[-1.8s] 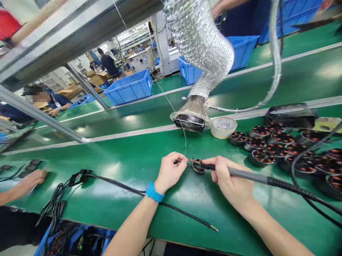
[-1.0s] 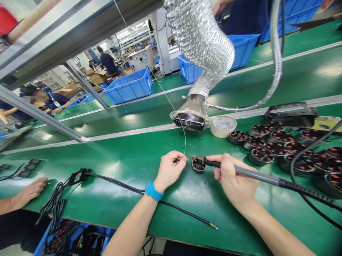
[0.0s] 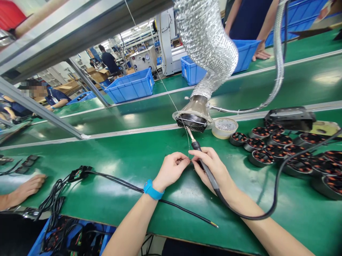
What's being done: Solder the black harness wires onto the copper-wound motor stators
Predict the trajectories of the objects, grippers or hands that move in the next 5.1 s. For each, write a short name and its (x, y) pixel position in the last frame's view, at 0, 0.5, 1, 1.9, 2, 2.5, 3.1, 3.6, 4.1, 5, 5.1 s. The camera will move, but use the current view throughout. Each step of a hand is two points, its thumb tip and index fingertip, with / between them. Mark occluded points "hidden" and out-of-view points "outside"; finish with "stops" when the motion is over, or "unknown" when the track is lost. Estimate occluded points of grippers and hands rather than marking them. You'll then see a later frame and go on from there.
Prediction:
soldering iron with gray handle: (205, 167) (209, 166) (210, 167) (244, 175) (242, 174) (247, 174) (245, 173) (206, 166) (200, 173) (214, 179) (214, 176)
black harness cable: (130, 185) (130, 185) (131, 186) (132, 186) (132, 186) (132, 186) (133, 185) (136, 192) hidden hidden hidden
left hand: (190, 160)/(191, 163) (187, 159)/(189, 162) (189, 160)/(190, 165) (190, 161)/(190, 165) (190, 161)/(190, 165) (189, 161)/(189, 165) (190, 160)/(190, 165) (193, 162)/(191, 168) (196, 168)/(191, 169) stops
right hand: (196, 160)/(189, 151) (199, 161)/(193, 150) (199, 160)/(194, 149) (219, 162)/(211, 166) (218, 161)/(210, 166) (224, 160)/(214, 163) (220, 161)/(213, 162) (200, 164)/(195, 149) (195, 171)/(190, 157) (205, 176)/(203, 162) (204, 174)/(203, 159)

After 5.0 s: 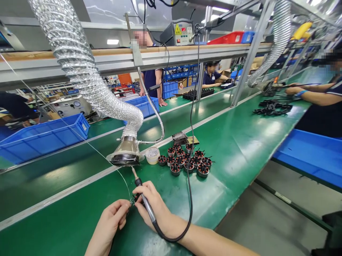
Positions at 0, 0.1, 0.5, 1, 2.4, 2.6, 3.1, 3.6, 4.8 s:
soldering iron with gray handle: (146, 203) (146, 201) (147, 198) (151, 199) (164, 198) (163, 198) (146, 199) (146, 196) (157, 197)
copper-wound motor stator: (137, 198) (139, 196) (140, 197) (134, 198) (134, 199) (134, 199) (134, 199) (141, 195) (151, 194)
left hand: (132, 200)/(131, 207) (132, 200)/(132, 208) (132, 198)/(130, 207) (130, 199)/(129, 205) (129, 203)/(128, 209) (129, 203)/(128, 208) (129, 202)/(129, 207) (129, 199)/(128, 206) (149, 194)/(143, 200)
right hand: (141, 206)/(133, 194) (140, 204)/(133, 190) (139, 200)/(133, 189) (139, 192)/(136, 183) (150, 193)/(145, 197) (150, 192)/(145, 197) (135, 198)/(133, 184) (140, 198)/(134, 187) (152, 195)/(147, 187)

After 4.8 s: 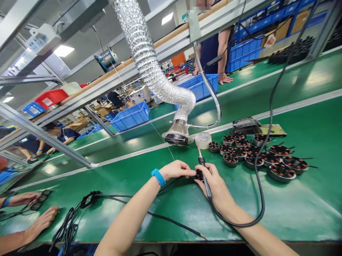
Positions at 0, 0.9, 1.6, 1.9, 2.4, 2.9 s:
soldering iron with gray handle: (205, 179) (202, 179) (204, 179) (203, 175) (199, 177) (199, 176)
left hand: (197, 174)/(191, 177) (194, 178)/(190, 183) (193, 177)/(189, 177) stops
right hand: (201, 177)/(196, 168) (201, 180)/(192, 170) (197, 177)/(193, 168) (195, 172)/(190, 165) (194, 174)/(186, 168) (194, 176)/(188, 169)

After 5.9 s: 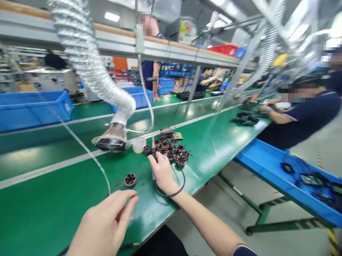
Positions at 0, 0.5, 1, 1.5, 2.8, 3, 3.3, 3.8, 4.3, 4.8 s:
soldering iron with gray handle: (154, 162) (158, 158) (152, 166) (141, 182) (137, 184) (137, 184) (136, 185) (138, 182) (134, 179) (131, 175)
copper-wound motor stator: (130, 181) (123, 170) (115, 159) stops
copper-wound motor stator: hidden hidden hidden (133, 179) (128, 187) (127, 188) (127, 187) (129, 184) (125, 184) (120, 185)
right hand: (156, 160)/(150, 155) (159, 158)/(154, 153) (153, 164)/(147, 160) (132, 185)/(129, 173) (128, 190)/(127, 176) (127, 190)/(127, 177) (125, 190)/(126, 177) (128, 189)/(129, 175) (123, 185)/(123, 171) (116, 178)/(121, 169)

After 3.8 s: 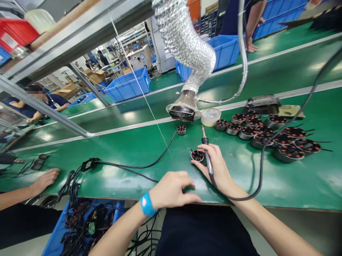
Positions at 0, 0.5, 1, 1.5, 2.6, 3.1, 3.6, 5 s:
soldering iron with gray handle: (208, 158) (204, 153) (202, 149) (193, 153) (196, 163) (220, 154) (222, 153) (204, 153)
copper-wound motor stator: (197, 156) (194, 154) (190, 153) (188, 153) hidden (196, 151) (193, 152) (192, 152)
black harness cable: (144, 176) (132, 170) (131, 166) (129, 166) hidden (147, 162) (142, 163) (141, 163)
left hand: (200, 192)/(193, 187) (186, 145)/(183, 146) (186, 148)/(184, 149) (179, 142)/(179, 147) unknown
right hand: (195, 159)/(198, 147) (192, 154)/(193, 142) (187, 146)/(191, 140) (182, 146)/(187, 143) (186, 159)/(183, 149) (203, 143)/(199, 137) (204, 148)/(200, 151) (193, 146)/(189, 141)

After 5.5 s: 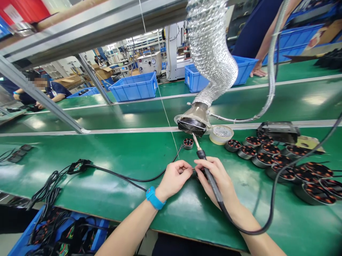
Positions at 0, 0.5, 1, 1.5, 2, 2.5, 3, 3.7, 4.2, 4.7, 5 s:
soldering iron with gray handle: (211, 179) (231, 184) (254, 199) (258, 199) (253, 197) (259, 200) (256, 198) (214, 184) (218, 191) (219, 194) (230, 195)
left hand: (195, 170)/(194, 172) (196, 169)/(192, 174) (196, 170)/(192, 175) (195, 169)/(192, 175) (196, 170)/(192, 174) (195, 170)/(192, 174) (195, 170)/(192, 174) (197, 168)/(194, 175) (200, 179)/(196, 180) stops
right hand: (200, 169)/(195, 161) (215, 171)/(211, 164) (235, 179)/(220, 185) (241, 179)/(223, 183) (234, 177)/(219, 182) (240, 178)/(223, 182) (239, 178)/(221, 180) (202, 172)/(197, 160) (205, 177)/(200, 169) (205, 181)/(203, 171) (213, 183)/(214, 173)

